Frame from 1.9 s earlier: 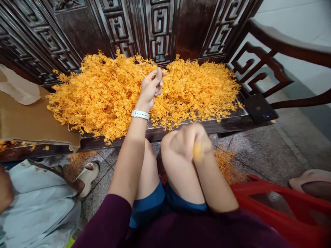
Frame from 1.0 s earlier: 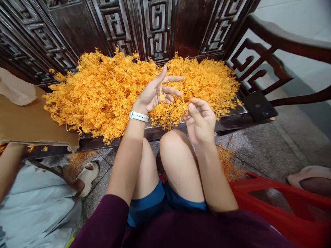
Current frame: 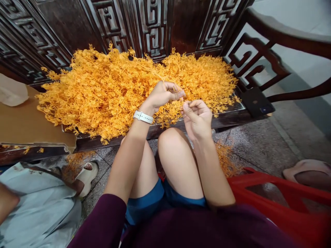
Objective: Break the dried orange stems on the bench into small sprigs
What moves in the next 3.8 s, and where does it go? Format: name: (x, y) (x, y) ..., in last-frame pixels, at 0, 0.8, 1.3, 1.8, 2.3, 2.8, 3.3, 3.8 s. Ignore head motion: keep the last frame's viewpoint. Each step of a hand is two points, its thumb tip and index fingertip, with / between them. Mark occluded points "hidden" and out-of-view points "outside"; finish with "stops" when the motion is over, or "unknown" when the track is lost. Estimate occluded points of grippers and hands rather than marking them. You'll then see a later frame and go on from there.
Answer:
thin dried orange stem: (179, 95) (155, 81) (172, 97) (168, 94) (162, 88) (156, 82) (171, 90) (170, 84)
left hand: (187, 94)/(182, 96) (167, 74)/(164, 80) (185, 94)/(175, 97) (177, 85)/(169, 88) unknown
right hand: (182, 105)/(191, 106) (172, 103)/(168, 106) (176, 102)/(176, 105) (172, 106)/(174, 110) (160, 137)/(160, 140) (184, 100)/(177, 104) (174, 106)/(173, 113) (216, 99)/(187, 101)

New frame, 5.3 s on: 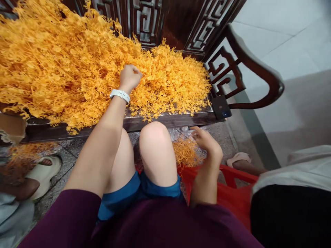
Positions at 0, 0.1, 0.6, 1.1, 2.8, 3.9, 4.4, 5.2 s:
branched dried orange stem: hidden hidden hidden (168, 74) outside hidden (210, 33) (181, 85)
left hand: (142, 75)/(141, 77) (146, 81)/(142, 81) (151, 77)/(150, 75) (154, 89)/(152, 76) (164, 78)/(168, 55) (176, 98)/(168, 103) (199, 47)/(192, 49) (182, 74)/(173, 83)
right hand: (194, 135)/(189, 130) (177, 125)/(174, 120) (158, 86)/(156, 88) (173, 62)/(176, 70) outside unknown

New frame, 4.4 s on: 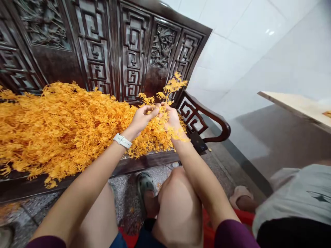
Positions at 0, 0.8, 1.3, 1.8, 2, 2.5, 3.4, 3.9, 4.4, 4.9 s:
branched dried orange stem: (165, 102) (155, 129) (155, 135) (147, 141) (140, 142) (142, 140) (143, 142) (148, 133) (146, 132) (143, 142)
left hand: (160, 109)/(158, 109) (154, 122)/(149, 128) (154, 127)/(150, 133) (144, 134)/(143, 136) (141, 129)/(140, 133) (140, 129)/(139, 131) (144, 131)/(140, 135) (146, 129)/(144, 132) (143, 122)/(143, 123) (145, 117)/(136, 129)
right hand: (161, 101)/(162, 103) (155, 121)/(158, 122) (151, 121)/(151, 124) (150, 121)/(149, 125) (154, 112)/(147, 124) (149, 121)/(152, 122) (148, 124)/(149, 118) (147, 114)/(146, 120) (146, 122)/(148, 125) (145, 127)/(146, 127)

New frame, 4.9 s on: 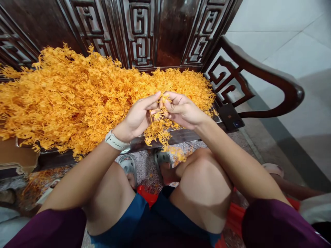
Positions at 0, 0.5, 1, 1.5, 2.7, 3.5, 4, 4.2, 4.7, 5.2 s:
branched dried orange stem: (160, 125) (158, 131) (132, 109) (154, 114) (144, 112) (158, 125) (167, 119) (168, 118) (154, 125) (160, 128)
small orange sprig: hidden (171, 105) (179, 127) hidden hidden hidden hidden hidden hidden hidden
left hand: (162, 89)/(150, 109) (154, 91)/(141, 113) (122, 67)/(128, 89) (144, 77)/(148, 88) (141, 92)/(145, 94) (168, 103)/(162, 109) (160, 96)/(160, 99) (165, 108)/(155, 108) (170, 103)/(162, 113) (170, 120)/(161, 126)
right hand: (162, 105)/(163, 104) (172, 109)/(171, 113) (175, 128)/(169, 131) (165, 89)/(167, 94) (188, 77)/(187, 81) (165, 94)/(167, 101) (168, 95)/(168, 99) (173, 98)/(174, 101) (195, 79)/(190, 84) (169, 98)/(171, 101)

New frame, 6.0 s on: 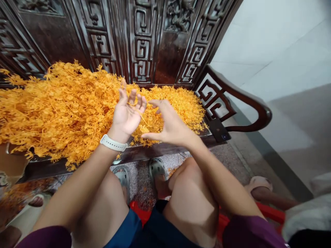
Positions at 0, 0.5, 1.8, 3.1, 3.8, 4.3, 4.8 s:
branched dried orange stem: (142, 121) (160, 107) (149, 109) (139, 112) (161, 114) (162, 114) (169, 111)
left hand: (125, 82)/(134, 85) (169, 101)/(166, 91) (145, 92)/(145, 97) (140, 87)/(138, 95) (162, 104)/(160, 108) (161, 100)/(153, 115) (172, 104)/(169, 108)
right hand: (145, 133)/(146, 105) (158, 105)/(166, 102) (166, 102)/(169, 110) (155, 129)/(146, 131) (174, 95)/(170, 101) (181, 87)/(182, 101) (173, 92)/(174, 104)

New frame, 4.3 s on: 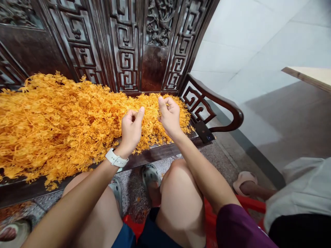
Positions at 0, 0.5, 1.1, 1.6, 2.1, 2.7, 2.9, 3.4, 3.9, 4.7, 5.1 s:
branched dried orange stem: (145, 121) (150, 118) (146, 125) (131, 107) (139, 110) (143, 118) (146, 119) (135, 114) (129, 106) (121, 107) (124, 110)
small orange sprig: hidden hidden (157, 117) (179, 130) hidden hidden hidden hidden hidden hidden hidden
left hand: (143, 108)/(137, 122) (153, 111)/(150, 115) (153, 120)/(147, 120) (133, 100)/(131, 102) (141, 103)/(137, 101) (146, 111)/(143, 111) (147, 115)/(142, 111) (141, 115)/(131, 102) (141, 106)/(129, 103) (131, 107)/(119, 104) (133, 121)/(133, 113)
right hand: (160, 95)/(163, 108) (152, 100)/(155, 111) (154, 103)/(156, 112) (180, 104)/(170, 114) (148, 107)/(147, 112) (147, 104)/(150, 110) (149, 99)/(151, 109) (152, 99)/(152, 113) (170, 102)/(169, 102) (131, 187)/(136, 185) (168, 98)/(165, 102)

